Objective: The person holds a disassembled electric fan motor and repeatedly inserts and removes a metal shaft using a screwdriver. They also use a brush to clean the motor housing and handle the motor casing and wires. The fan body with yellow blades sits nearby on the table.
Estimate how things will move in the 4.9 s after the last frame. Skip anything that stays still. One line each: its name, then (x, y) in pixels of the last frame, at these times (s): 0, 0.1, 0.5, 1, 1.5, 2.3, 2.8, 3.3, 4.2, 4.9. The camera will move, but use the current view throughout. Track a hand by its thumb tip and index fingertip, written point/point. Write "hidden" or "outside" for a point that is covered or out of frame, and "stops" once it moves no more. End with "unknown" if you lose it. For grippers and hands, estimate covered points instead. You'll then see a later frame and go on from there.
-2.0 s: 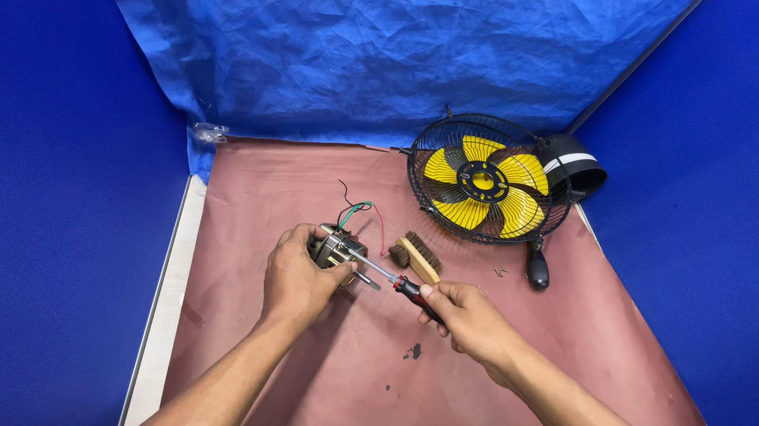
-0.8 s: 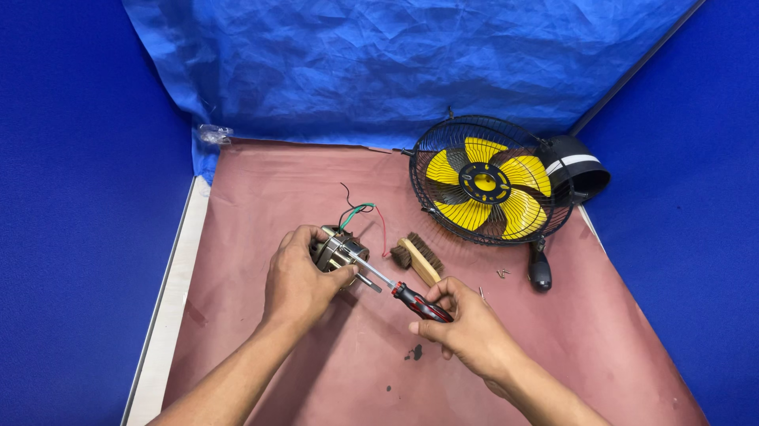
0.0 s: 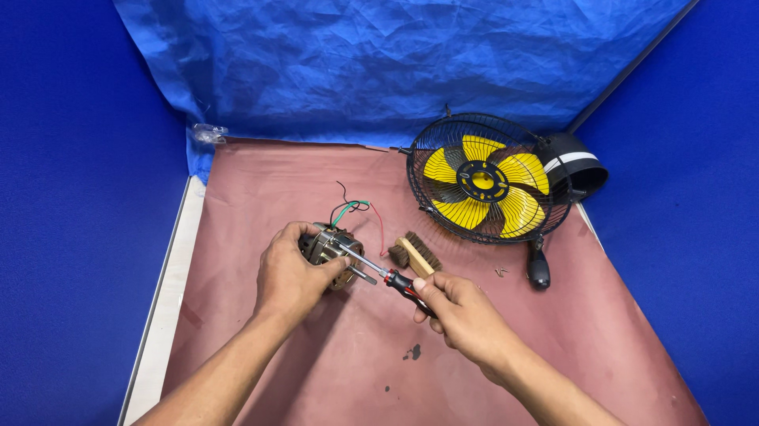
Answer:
right hand: (416, 284)/(416, 306) (407, 294)/(410, 305) (404, 312)/(418, 302) (409, 296)/(416, 302) (415, 294)/(417, 316) (410, 292)/(415, 305) (411, 291)/(411, 306) (405, 299)/(409, 319) (405, 309)/(419, 302) (404, 311)/(417, 308)

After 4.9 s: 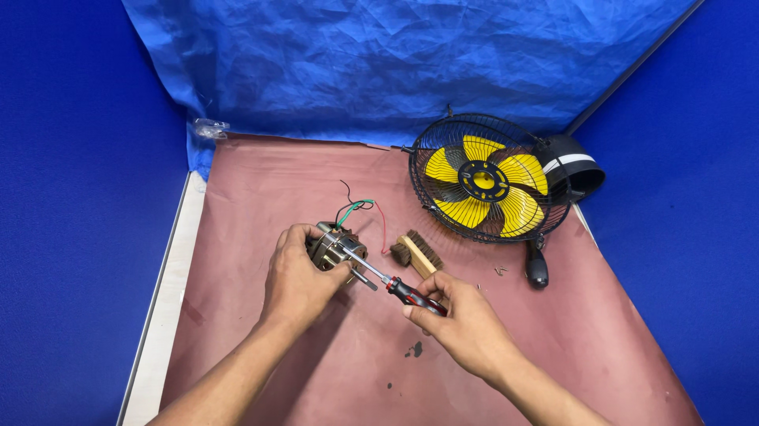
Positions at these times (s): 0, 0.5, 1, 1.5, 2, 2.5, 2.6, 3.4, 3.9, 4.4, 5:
black and red screwdriver: (395, 285) (391, 281) (391, 280) (390, 279) (391, 280) (388, 278) (388, 282) (388, 279) (389, 284) (386, 285) (413, 281)
right hand: (407, 312)/(419, 309) (405, 299)/(418, 305) (405, 301)/(419, 301) (407, 287)/(412, 296) (407, 298)/(421, 292) (405, 285)/(411, 300) (403, 282)/(409, 303) (397, 290)/(406, 299) (397, 306)/(407, 295) (399, 295)/(404, 310) (430, 286)/(414, 293)

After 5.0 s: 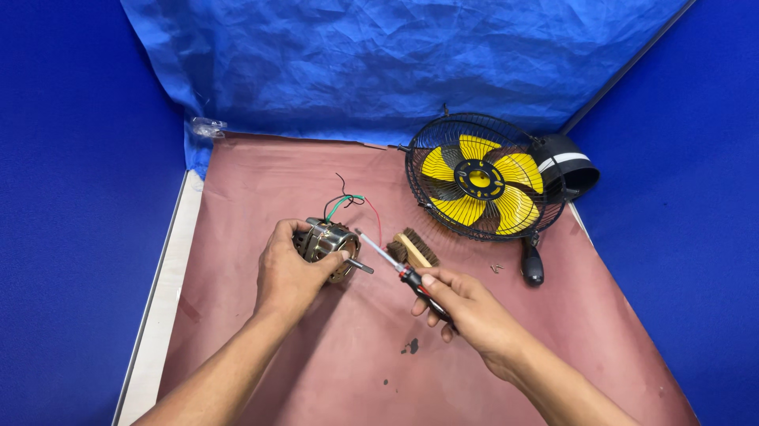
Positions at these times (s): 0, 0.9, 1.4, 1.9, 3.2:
black and red screwdriver: (408, 275) (463, 273) (461, 268) (401, 240) (411, 262)
left hand: (344, 257)/(306, 232) (339, 263)/(305, 222) (337, 265)/(296, 221) (358, 254)/(355, 234) (376, 260)/(380, 261)
right hand: (425, 279)/(409, 286) (462, 287)/(460, 275) (458, 277)/(463, 264) (380, 262)/(380, 261) (384, 266)/(379, 284)

